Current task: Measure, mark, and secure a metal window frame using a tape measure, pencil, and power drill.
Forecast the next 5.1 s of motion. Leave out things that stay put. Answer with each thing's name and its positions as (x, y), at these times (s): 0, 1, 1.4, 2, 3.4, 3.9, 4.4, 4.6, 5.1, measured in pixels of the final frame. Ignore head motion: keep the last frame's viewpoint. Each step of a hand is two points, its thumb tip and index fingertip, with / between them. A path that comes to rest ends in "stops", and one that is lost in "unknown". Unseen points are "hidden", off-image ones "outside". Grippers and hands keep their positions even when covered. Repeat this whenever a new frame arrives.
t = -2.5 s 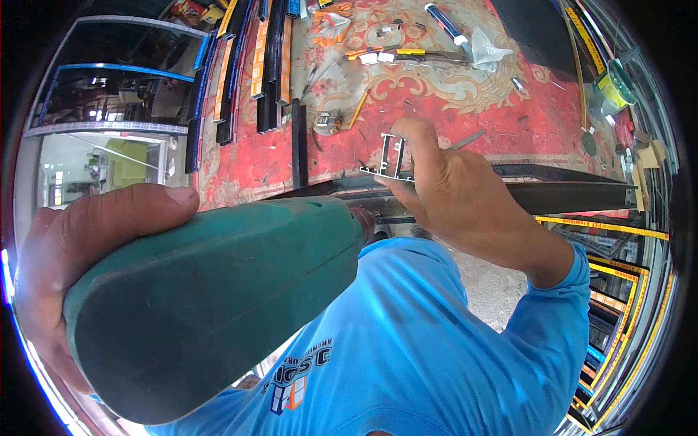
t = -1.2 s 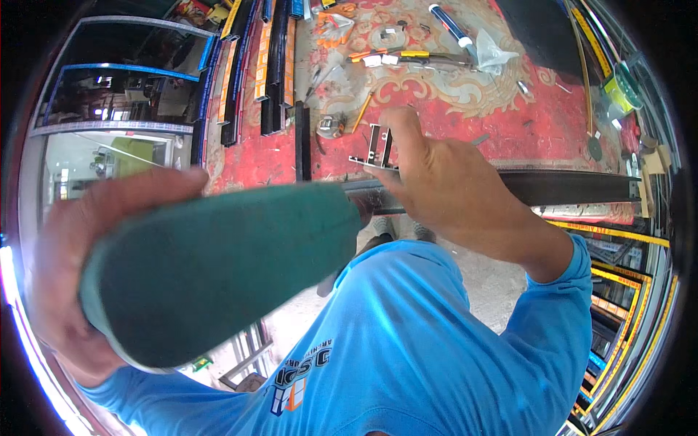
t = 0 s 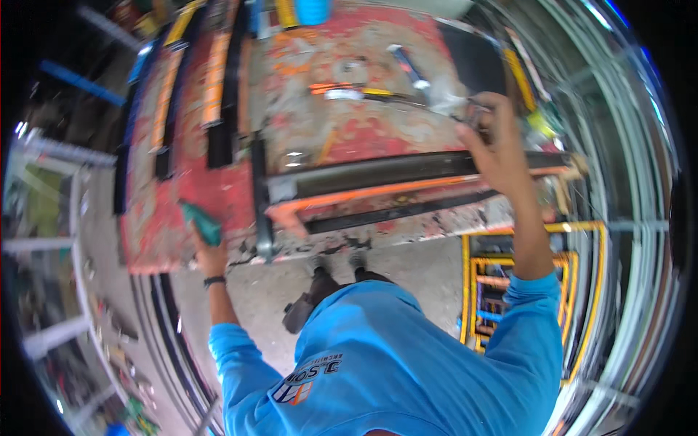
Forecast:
green power drill: (203, 223) (246, 227) (246, 227) (246, 227) (323, 277) (361, 243) (344, 235) (345, 216) (347, 204)
black metal window frame: (404, 185) (429, 262) (398, 159) (388, 159) (459, 155) (487, 153) (490, 153) (491, 155) (490, 165)
small aluminum profile offcut: (478, 116) (532, 234) (439, 210) (397, 182) hidden hidden hidden hidden hidden
left hand: (224, 239)/(190, 219) (305, 223)/(312, 231) (274, 139)/(270, 136) (287, 189)/(276, 178) (320, 312)/(301, 290) (353, 269)/(331, 251) (324, 242)/(318, 248) (320, 215)/(315, 227) (349, 189)/(341, 185)
right hand: (458, 127)/(477, 100) (506, 242)/(536, 215) (421, 212)/(438, 191) (385, 196)/(396, 159) (431, 141)/(418, 112) (431, 150)/(416, 125) (436, 156)/(423, 132) (439, 160)/(426, 130) (430, 189)/(414, 147)

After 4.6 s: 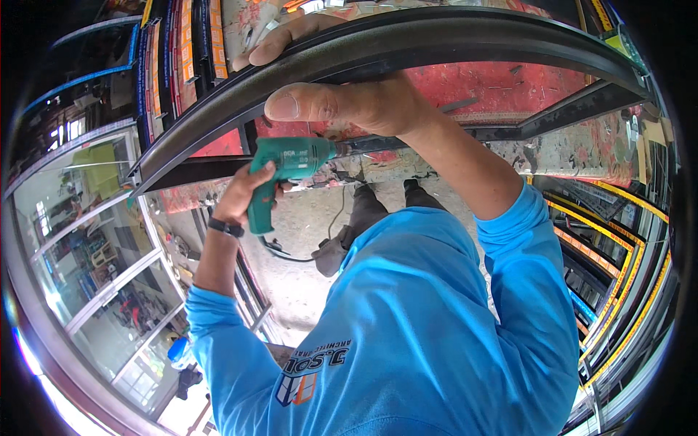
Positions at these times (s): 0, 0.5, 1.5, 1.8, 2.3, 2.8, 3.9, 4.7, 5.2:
green power drill: (286, 163) (254, 164) (387, 199) (361, 214) (300, 193) (290, 155) (396, 199) (309, 200) (321, 193)
black metal window frame: (387, 72) (405, 89) (392, 96) (394, 81) (362, 92) (352, 106) (384, 115) (364, 109) (374, 115)
left hand: (274, 160)/(284, 167) (302, 126)/(305, 117) (358, 198)/(390, 167) (346, 238)/(370, 203) (299, 211)/(287, 184) (293, 146)/(292, 137) (375, 208)/(398, 173) (313, 218)/(290, 190) (321, 210)/(299, 164)
right hand: (273, 112)/(254, 65) (274, 162)/(248, 98) (278, 130)/(247, 80) (274, 112)/(248, 65) (304, 106)/(268, 63) (304, 134)/(264, 84) (291, 154)/(254, 99) (300, 137)/(263, 88) (292, 156)/(257, 108)

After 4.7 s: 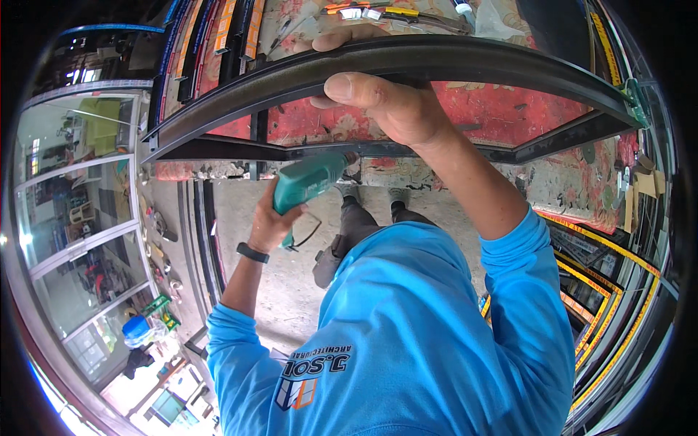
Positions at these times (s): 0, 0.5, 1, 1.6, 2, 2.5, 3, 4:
green power drill: (306, 182) (322, 169) (324, 169) (307, 159) (310, 159) (314, 157) stops
black metal window frame: (393, 83) (402, 85) (406, 86) (413, 64) (410, 58) (416, 56) stops
left hand: (304, 206)/(288, 175) (315, 196)/(306, 146) (314, 195)/(307, 147) (295, 186)/(283, 137) (299, 183)/(288, 137) stops
right hand: (333, 91)/(312, 46) (324, 99)/(306, 55) (328, 108)/(304, 62) (317, 60)/(305, 27) (319, 50)/(304, 20) (316, 46)/(304, 17) stops

